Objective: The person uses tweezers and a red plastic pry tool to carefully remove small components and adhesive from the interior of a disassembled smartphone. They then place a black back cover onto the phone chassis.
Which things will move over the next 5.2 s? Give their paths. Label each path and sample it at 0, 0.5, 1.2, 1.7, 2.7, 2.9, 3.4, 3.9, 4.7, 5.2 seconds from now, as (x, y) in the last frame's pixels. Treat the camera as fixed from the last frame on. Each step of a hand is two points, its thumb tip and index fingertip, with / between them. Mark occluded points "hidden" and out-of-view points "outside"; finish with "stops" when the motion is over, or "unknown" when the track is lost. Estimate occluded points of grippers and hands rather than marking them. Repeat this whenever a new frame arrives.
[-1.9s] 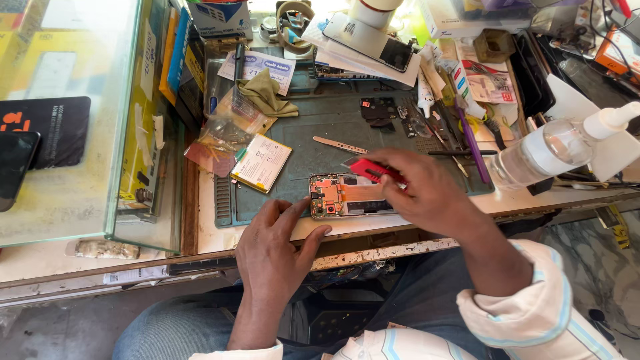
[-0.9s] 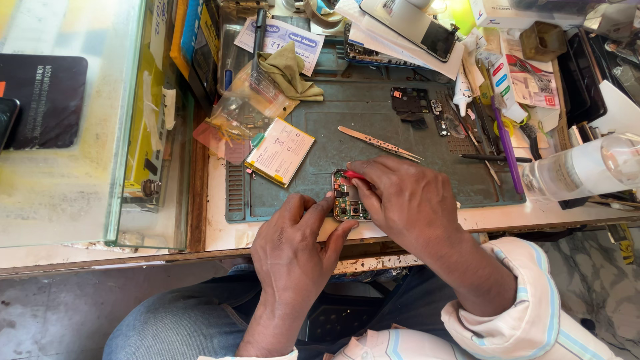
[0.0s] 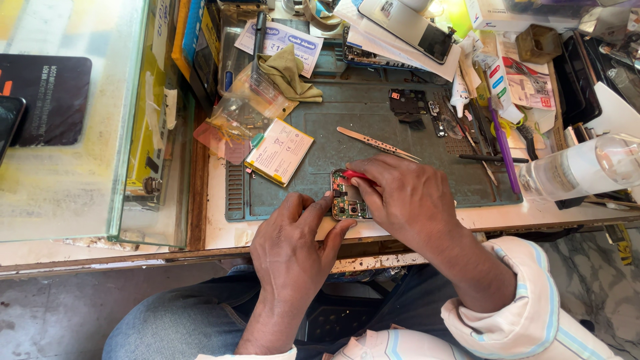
red utility knife: (356, 176) (356, 176) (360, 177) (355, 179) (352, 205) (351, 217) (350, 211) (350, 220) (445, 165) (434, 199)
right hand: (355, 183)/(356, 168) (353, 182)/(354, 169) (354, 183)/(353, 169) (353, 186)/(355, 175) (358, 213)/(354, 200) (361, 225)/(354, 212) (351, 217)/(352, 205) (358, 228)/(355, 211) (370, 215)/(356, 206) (430, 206)/(421, 191)

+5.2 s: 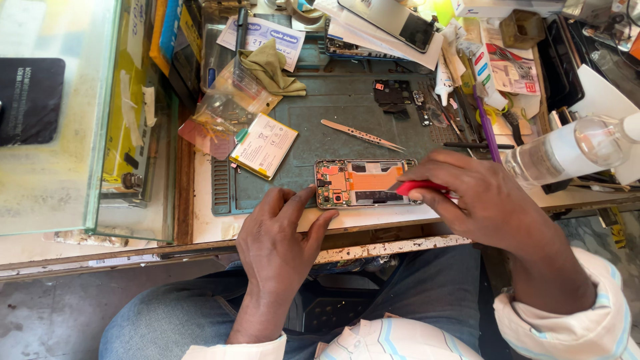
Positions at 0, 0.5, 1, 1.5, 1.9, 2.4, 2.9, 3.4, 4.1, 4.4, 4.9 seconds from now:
red utility knife: (420, 187) (469, 145) (478, 103) (451, 153) (468, 142) (481, 83) (466, 86) (471, 72) (488, 117) stops
disassembled smartphone chassis: (366, 183) (366, 183) (366, 183) (366, 183) (366, 183) (366, 183) (366, 183) (366, 183) (366, 183) (368, 180) (395, 183)
left hand: (334, 213)/(309, 188) (319, 208)/(314, 203) (319, 207)/(300, 217) (334, 213)/(302, 165) (336, 219)/(300, 157) (332, 212)/(304, 168) (331, 211)/(301, 169) (331, 208)/(303, 169) (331, 222)/(296, 155) (336, 214)/(305, 157) (350, 206)/(325, 149)
right hand: (416, 194)/(407, 179) (466, 154)/(461, 125) (473, 109)/(484, 92) (439, 159)/(436, 134) (458, 149)/(456, 122) (475, 92)/(488, 74) (466, 96)/(462, 80) (473, 103)/(465, 73) (402, 219)/(413, 149) (406, 211)/(419, 147) (427, 216)/(464, 163)

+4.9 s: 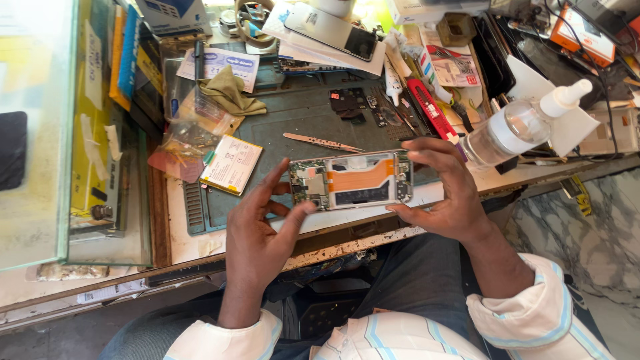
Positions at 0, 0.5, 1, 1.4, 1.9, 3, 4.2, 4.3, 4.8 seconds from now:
disassembled smartphone chassis: (351, 181) (352, 188) (345, 184) (343, 183) (344, 182) (395, 211) (366, 252) stops
metal tweezers: (324, 142) (324, 142) (324, 142) (324, 142) (324, 142) (324, 142) (364, 130) (390, 132) (374, 191)
left hand: (314, 208)/(284, 158) (289, 192)/(290, 171) (283, 193)/(286, 169) (283, 192)/(285, 167) (288, 201)/(283, 170) (323, 223)/(331, 200) (312, 226)/(321, 207) (314, 227)/(328, 211) (316, 225)/(331, 211)
right hand: (390, 208)/(411, 154) (393, 213)/(412, 160) (384, 205)/(402, 155) (382, 204)/(399, 153) (383, 207)/(399, 156) (445, 239)/(458, 171) (362, 150)/(363, 137) (372, 166)/(373, 140) (350, 204)/(347, 196)

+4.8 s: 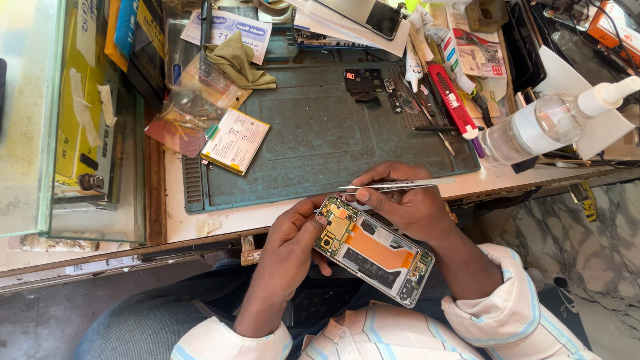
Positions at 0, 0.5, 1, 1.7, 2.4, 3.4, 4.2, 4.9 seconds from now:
red utility knife: (452, 100) (452, 100) (452, 100) (452, 100) (452, 100) (452, 100) (452, 100) (447, 78)
disassembled smartphone chassis: (373, 251) (373, 245) (374, 249) (376, 258) (374, 266) (373, 269) (377, 260) (370, 228)
metal tweezers: (390, 185) (414, 197) (416, 205) (393, 199) (386, 206) (387, 210) (381, 145) (381, 144)
left hand: (324, 216)/(339, 201) (323, 213)/(336, 197) (325, 215)/(337, 198) (330, 220)/(341, 204) (331, 224)/(344, 210) (332, 225)/(346, 208) (327, 220)/(344, 201) (318, 212)/(325, 184)
right hand: (362, 196)/(358, 187) (377, 204)/(373, 196) (379, 211)/(375, 199) (358, 205)/(354, 194) (351, 216)/(346, 203) (351, 221)/(347, 205) (382, 137)/(402, 128) (445, 91)/(444, 60)

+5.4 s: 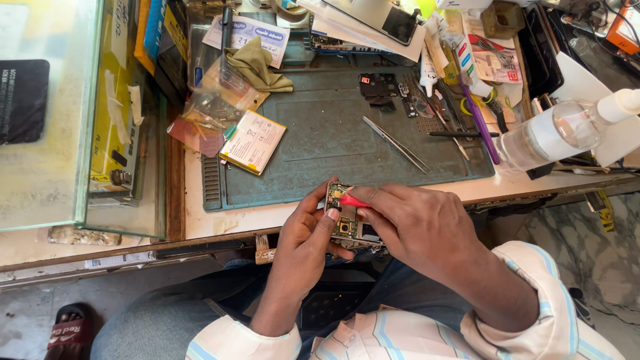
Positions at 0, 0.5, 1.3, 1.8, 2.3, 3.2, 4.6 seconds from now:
red utility knife: (354, 201) (351, 202) (351, 200) (347, 207) (347, 206) (350, 200) (446, 120)
disassembled smartphone chassis: (360, 222) (358, 221) (358, 221) (358, 224) (356, 224) (357, 224) (340, 172)
left hand: (333, 210)/(335, 181) (333, 209)/(335, 181) (332, 209)/(336, 182) (332, 209)/(336, 181) (331, 210)/(337, 181) (333, 209)/(337, 181) (293, 171)/(285, 143)
right hand: (362, 215)/(356, 194) (359, 215)/(355, 194) (359, 210)/(353, 190) (361, 218)/(349, 199) (360, 218)/(351, 199) (361, 212)/(356, 193) (451, 133)/(458, 108)

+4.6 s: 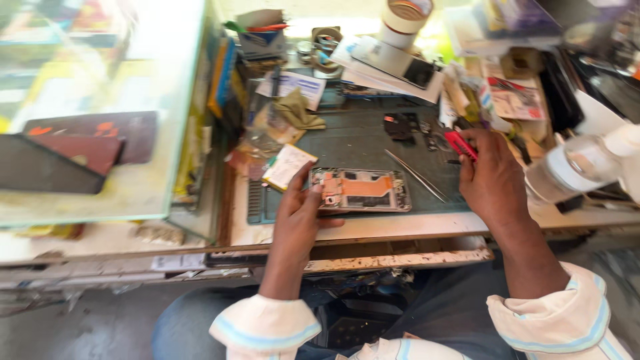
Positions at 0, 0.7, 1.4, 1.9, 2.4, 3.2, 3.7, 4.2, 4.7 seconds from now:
red utility knife: (461, 145) (458, 137) (432, 136) (452, 147) stops
disassembled smartphone chassis: (359, 190) (366, 186) stops
metal tweezers: (416, 175) (416, 175) (416, 175) (416, 175) (416, 175) (416, 175) (418, 148) (447, 154) (390, 186)
worn wooden drawer: (385, 256) (385, 256) (385, 256) (374, 252) (376, 267) (384, 270) stops
left hand: (317, 188)/(313, 165) (349, 209)/(318, 156) (354, 205)/(318, 154) (347, 215)/(339, 186) (328, 209)/(327, 190) (341, 195)/(326, 155) (316, 180)/(315, 161) (297, 174)/(306, 157) (312, 184)/(309, 168)
right hand: (463, 157)/(467, 134) (459, 145)/(462, 133) (444, 142)/(445, 136) (414, 268)/(422, 247) (414, 305)/(429, 286) (428, 189)/(430, 163) (437, 170)/(435, 158) (423, 172)/(432, 156) (362, 197)/(361, 185)

